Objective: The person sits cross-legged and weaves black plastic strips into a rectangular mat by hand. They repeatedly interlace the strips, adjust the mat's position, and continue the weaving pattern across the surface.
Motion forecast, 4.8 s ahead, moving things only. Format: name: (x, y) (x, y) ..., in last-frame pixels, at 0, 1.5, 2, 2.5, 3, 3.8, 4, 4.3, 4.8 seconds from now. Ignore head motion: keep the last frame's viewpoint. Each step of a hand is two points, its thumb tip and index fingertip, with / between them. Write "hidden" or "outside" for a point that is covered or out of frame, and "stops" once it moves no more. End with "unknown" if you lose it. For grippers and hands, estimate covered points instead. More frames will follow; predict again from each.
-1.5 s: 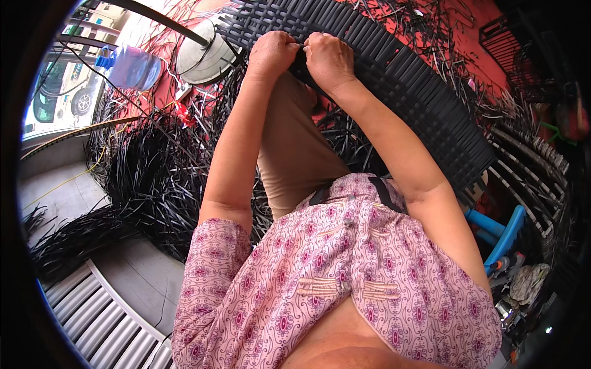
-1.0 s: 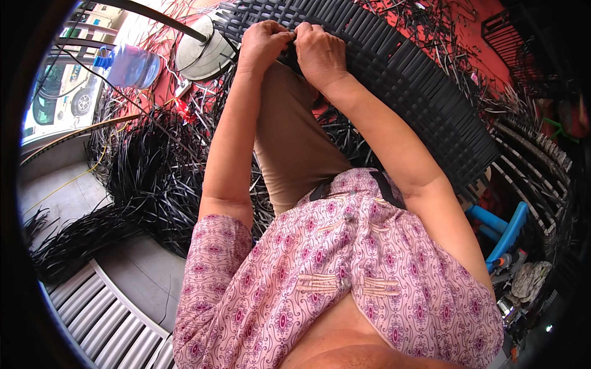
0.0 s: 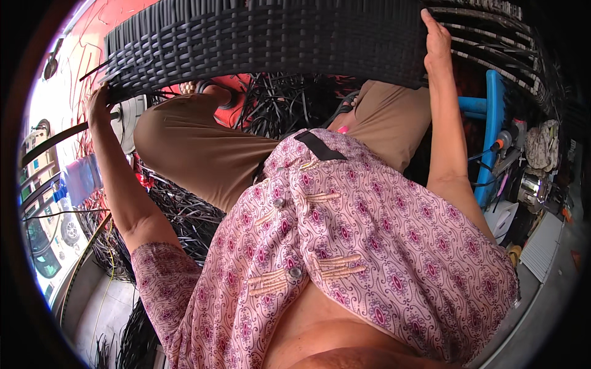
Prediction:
black woven mat panel: (272, 42) (384, 78) (327, 46) (340, 42) (353, 46) (350, 49) (352, 46) (347, 46) (332, 49)
black plastic weaving strip: hidden (168, 135) (327, 78) (255, 50) (266, 47) (264, 66) (261, 66) (261, 69) (254, 69)
left hand: (106, 80)/(109, 83) (91, 194)/(83, 179) (278, 75)/(272, 43) (255, 68)/(251, 62) (257, 59)/(243, 68) (247, 68)/(242, 70) (246, 69)/(242, 70) (250, 73)/(244, 71) (242, 69)/(241, 74)
right hand: (428, 15)/(421, 14) (227, 57)/(197, 50) (362, 72)/(349, 70) (266, 43)/(271, 45) (278, 41)/(279, 48) (279, 63)/(286, 67) (279, 63)/(288, 67) (274, 66)/(286, 68) (264, 71)/(272, 62)

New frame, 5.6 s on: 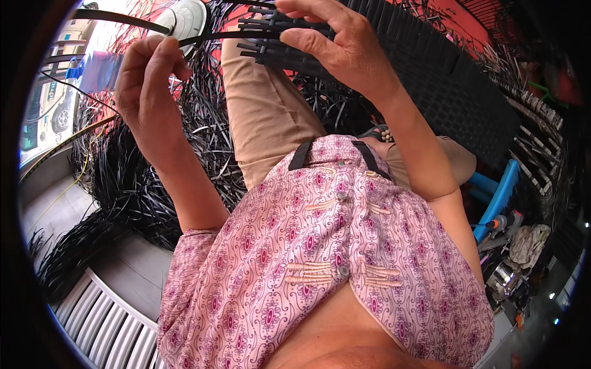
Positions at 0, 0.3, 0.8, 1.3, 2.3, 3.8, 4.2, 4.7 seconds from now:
black woven mat panel: (406, 60) (406, 60) (412, 71) (403, 76) (397, 74) (386, 55) (389, 57) (390, 62)
black plastic weaving strip: (231, 35) (341, 44) (332, 49) (321, 37) (309, 51) (281, 27) (288, 29) (284, 32)
left hand: (166, 42)/(172, 43) (264, 12)/(267, 11) (314, 45)/(299, 44) (304, 43)/(295, 45) (301, 51)/(296, 50) (266, 36)/(261, 32) (271, 31)/(261, 32) (269, 32)/(258, 24)
right hand: (285, 29)/(285, 9) (352, 12)/(342, 17) (348, 45)/(349, 47) (332, 38)/(335, 41) (317, 48)/(327, 54) (300, 27)/(310, 29) (302, 30)/(313, 33) (299, 32)/(306, 34)

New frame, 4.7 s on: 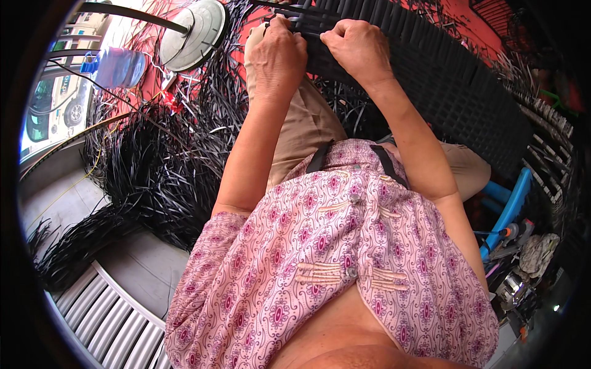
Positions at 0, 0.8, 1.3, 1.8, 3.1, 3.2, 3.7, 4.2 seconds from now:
black woven mat panel: (416, 69) (416, 72) (412, 72) (411, 72) (406, 63) (413, 65) (432, 67) (419, 53)
black plastic weaving strip: (311, 34) (308, 37) (305, 36) (298, 37) (296, 31) (297, 32) (277, 18) (250, 17)
left hand: (296, 33)/(285, 25) (288, 38)/(280, 28) (286, 35)/(281, 35) (286, 34)/(282, 34) (295, 33)/(292, 28) (288, 35)/(286, 31) (268, 8)/(258, 10) (228, 26)/(223, 28)
right hand: (326, 35)/(332, 38) (325, 36)/(332, 38) (320, 36)/(330, 39) (306, 37)/(321, 38) (315, 66)/(309, 47) (309, 67)/(305, 48) (302, 44)/(307, 28) (311, 32)/(308, 10)

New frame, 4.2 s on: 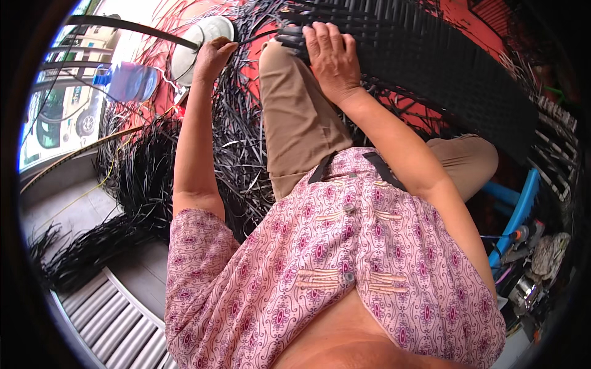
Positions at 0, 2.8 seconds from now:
black woven mat panel: (416, 60) (454, 23)
left hand: (235, 45)/(231, 47) outside
right hand: (312, 47)/(308, 27) outside

